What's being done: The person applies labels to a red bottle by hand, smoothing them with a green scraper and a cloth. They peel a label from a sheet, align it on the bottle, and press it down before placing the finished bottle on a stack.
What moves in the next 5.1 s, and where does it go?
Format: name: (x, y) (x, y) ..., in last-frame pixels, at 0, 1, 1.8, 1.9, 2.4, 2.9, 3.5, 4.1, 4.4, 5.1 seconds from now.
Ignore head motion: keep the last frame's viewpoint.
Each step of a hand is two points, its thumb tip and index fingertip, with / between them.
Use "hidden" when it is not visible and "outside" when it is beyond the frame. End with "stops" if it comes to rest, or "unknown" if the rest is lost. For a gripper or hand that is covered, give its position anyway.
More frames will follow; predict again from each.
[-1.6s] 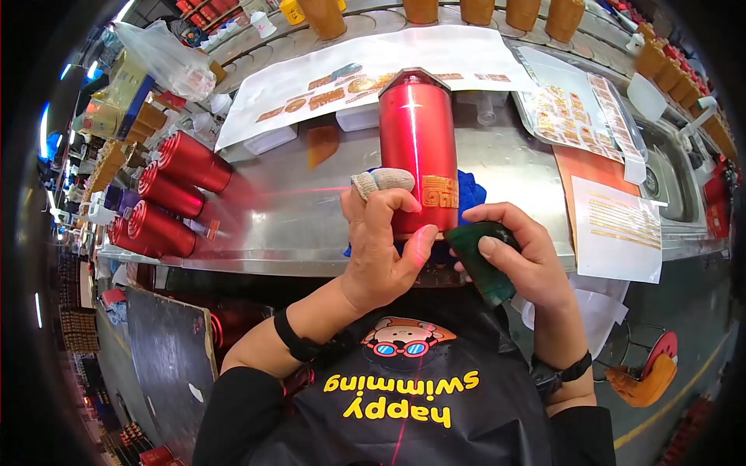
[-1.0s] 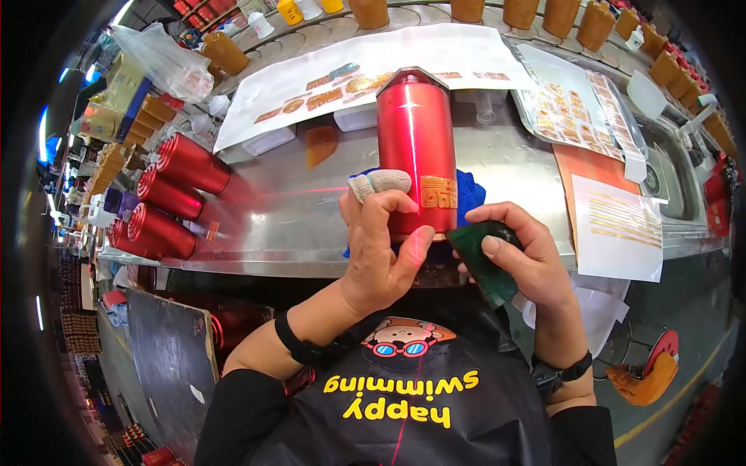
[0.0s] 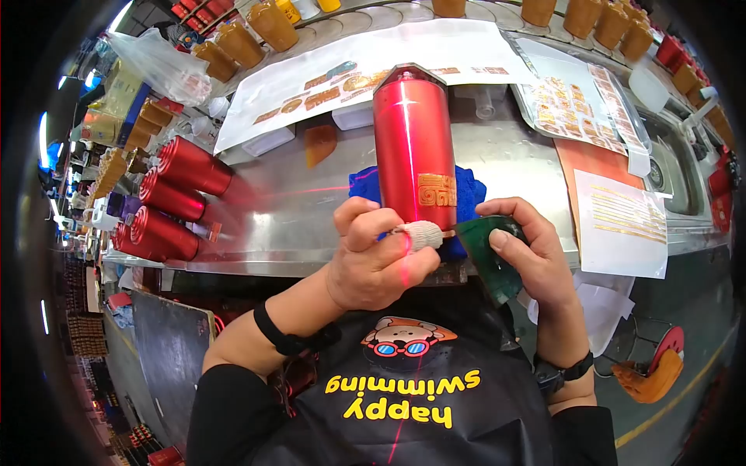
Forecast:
green scraper: (492, 255) (442, 252) (445, 249) (448, 249) (450, 252) (463, 215) hidden hidden hidden hidden
gold square-seal decal: hidden hidden hidden hidden hidden hidden hidden (645, 139) (572, 59) (472, 78)
left hand: (418, 262)/(430, 259) (409, 233)/(385, 176) (428, 238)/(404, 162) (431, 234)/(408, 160) (426, 243)/(375, 164) (410, 239)/(408, 173) (411, 231)/(374, 171) (408, 234)/(373, 176) (409, 232)/(372, 172) (421, 240)/(371, 162)
right hand: (493, 235)/(482, 214) (461, 261)/(450, 254) (470, 263)/(454, 251) (471, 264)/(455, 252) (474, 266)/(460, 250) (458, 207)/(453, 184) (641, 142)/(647, 148) (649, 139)/(654, 144) (573, 53)/(577, 61) (493, 68)/(496, 61)

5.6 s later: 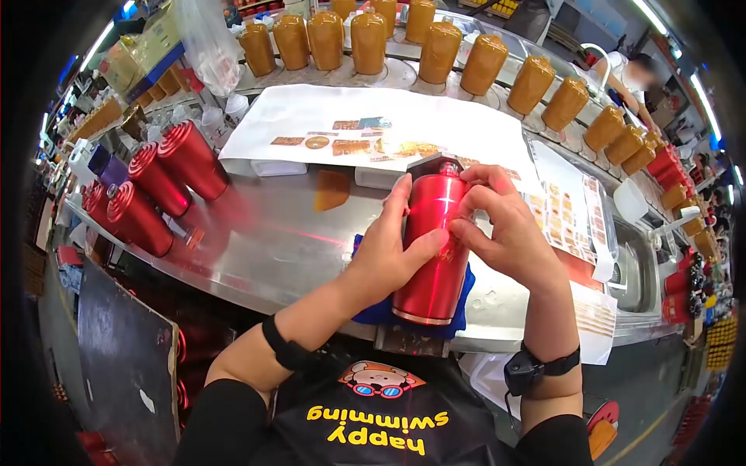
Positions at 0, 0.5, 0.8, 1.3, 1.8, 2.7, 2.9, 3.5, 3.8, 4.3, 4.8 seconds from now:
red bottle with gold decals: (432, 245) (436, 245) (435, 244) (434, 245) (434, 243) (432, 246) (431, 244) (433, 238) (434, 242) (421, 249) (416, 251)
green scraper: hidden (488, 227) (486, 223) (486, 223) (486, 222) (453, 197) (447, 204) (496, 189) (494, 219) (459, 246) (504, 223)
gold square-seal decal: (450, 236) (450, 231) (447, 230) (447, 227) (446, 224) (446, 231) (445, 227) (446, 219) (446, 221) (442, 221) (439, 221)
left hand: (438, 235)/(404, 180) (446, 218)/(408, 170) (441, 210)/(408, 168) (438, 200)/(415, 173) (443, 217)/(411, 172) (440, 234)/(413, 175) (419, 222)/(405, 180) (432, 239)/(431, 171) (430, 327)/(445, 254) (423, 321)/(400, 241) (419, 338)/(407, 245)
right hand: (457, 226)/(468, 219) (455, 225)/(475, 217) (457, 216)/(473, 212) (462, 204)/(472, 208) (458, 216)/(474, 209) (454, 192)/(457, 172) (459, 211)/(463, 203) (487, 173)/(491, 168) (482, 213)/(490, 200) (451, 237)/(454, 227) (502, 206)/(507, 201)

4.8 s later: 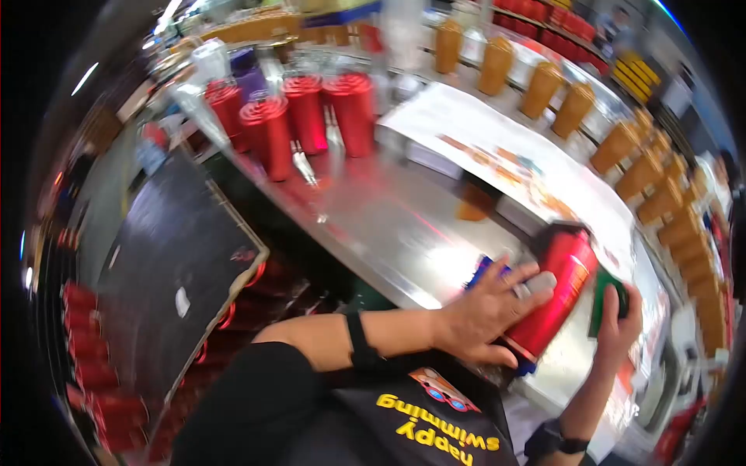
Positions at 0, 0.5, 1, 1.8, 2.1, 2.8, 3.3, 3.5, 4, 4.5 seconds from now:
red bottle with gold decals: (550, 295) (554, 287) (522, 295) (527, 305) (526, 308) (485, 346) (331, 328) (361, 318) (353, 319) (356, 308)
green scraper: (607, 302) (555, 337) (584, 326) (565, 350) (577, 360) (585, 351) (421, 377) (409, 378) (403, 368) (402, 363)
gold square-seal decal: (577, 280) (564, 268) (558, 273) (546, 281) (543, 298) (512, 341) (333, 306) (367, 295) (360, 301) (362, 286)
left hand: (515, 366)/(547, 287) (588, 224)/(588, 250) (575, 223)/(576, 233) (565, 225)/(566, 233) (545, 228)/(551, 230) (513, 244)/(518, 237) (276, 229)/(310, 238) (327, 221)/(349, 233) (322, 222)/(345, 235) (320, 218)/(343, 226)
right hand: (612, 288)/(616, 285) (547, 344)/(557, 337) (576, 325)/(589, 325) (557, 359)/(569, 363) (559, 356)/(576, 352) (597, 342)/(600, 331) (421, 367)/(427, 351) (403, 367)/(414, 354) (395, 356)/(407, 347) (392, 350)/(404, 340)

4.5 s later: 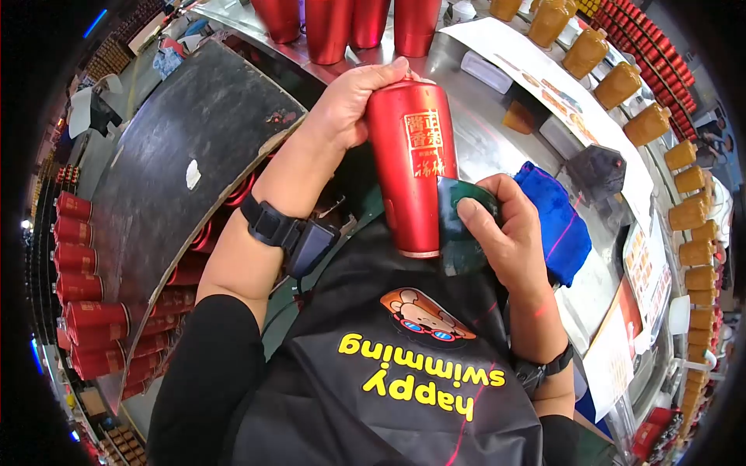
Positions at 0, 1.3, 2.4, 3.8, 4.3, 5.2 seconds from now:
red bottle with gold decals: (414, 165) (496, 167) (553, 209) (552, 222) (554, 220) (489, 193)
green scraper: (466, 225) (549, 236) (597, 260) (608, 216) (606, 252) (605, 134)
gold square-seal decal: (425, 141) (532, 148) (598, 196) (606, 203) (602, 203) (506, 196)
left hand: (399, 60)/(415, 78) (537, 62)/(542, 86) (620, 146)/(619, 162) (631, 160)/(629, 171) (627, 152)/(629, 171) (514, 93)/(515, 107)
right hand: (461, 205)/(469, 201) (551, 219)/(558, 218) (606, 243)/(604, 249) (609, 238)/(612, 225) (601, 267)/(616, 249) (595, 130)/(603, 120)

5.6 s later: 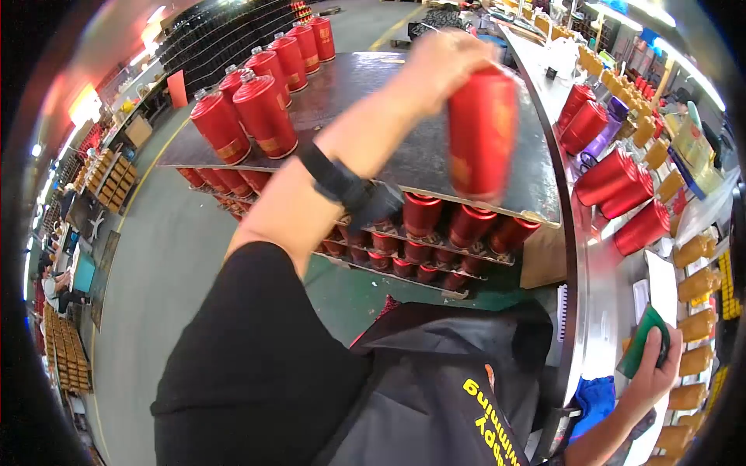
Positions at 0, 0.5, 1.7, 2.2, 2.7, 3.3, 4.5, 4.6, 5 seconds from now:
red bottle with gold decals: (481, 130) (305, 80) (421, 82) hidden hidden hidden hidden hidden hidden
green scraper: (645, 343) (638, 334) (640, 420) hidden hidden hidden hidden hidden hidden
red bottle: (606, 178) (606, 178) (607, 182) (642, 358) (606, 435) (605, 422) (586, 407) (585, 406) (592, 425)
left hand: (493, 54)/(491, 61) (295, 40)/(282, 47) (642, 168)/(632, 154) (693, 317)/(687, 328) (660, 400)/(649, 421) (586, 443)/(633, 407) (630, 399)/(605, 425) (630, 397)/(602, 423) (583, 441)/(633, 406)
right hand: (656, 333)/(658, 329) (651, 324)/(651, 324) (650, 416)/(649, 416) (607, 418)/(652, 400) (581, 455)/(625, 449) outside/(626, 458) outside outside unknown

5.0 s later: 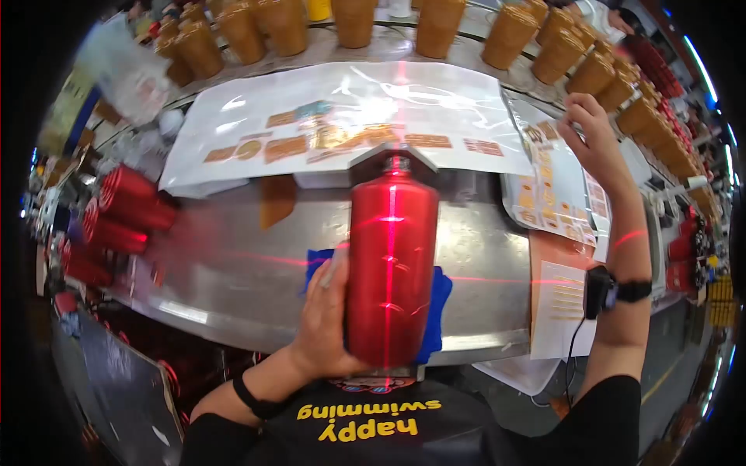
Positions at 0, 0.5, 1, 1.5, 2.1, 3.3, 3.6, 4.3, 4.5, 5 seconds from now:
red bottle: (390, 268) (382, 282) (387, 275) (386, 275) stops
gold two-character decal: (548, 130) (406, 295) (394, 254) stops
left hand: (392, 356)/(343, 255) (367, 362)/(335, 250) (397, 282)/(349, 205) (396, 278)/(353, 203) (374, 265)/(352, 203) (375, 263)/(354, 201) (370, 253)/(354, 199) (367, 253)/(351, 195) (370, 258)/(354, 196) (382, 220)/(336, 160)
right hand: (563, 125)/(571, 124) (436, 244)/(453, 233) (402, 207)/(416, 195) (395, 199)/(410, 186) (397, 198)/(406, 180) (407, 177)/(407, 165) (438, 249)/(444, 199) (411, 277)/(441, 207) (400, 279)/(438, 206) (399, 280)/(438, 205)

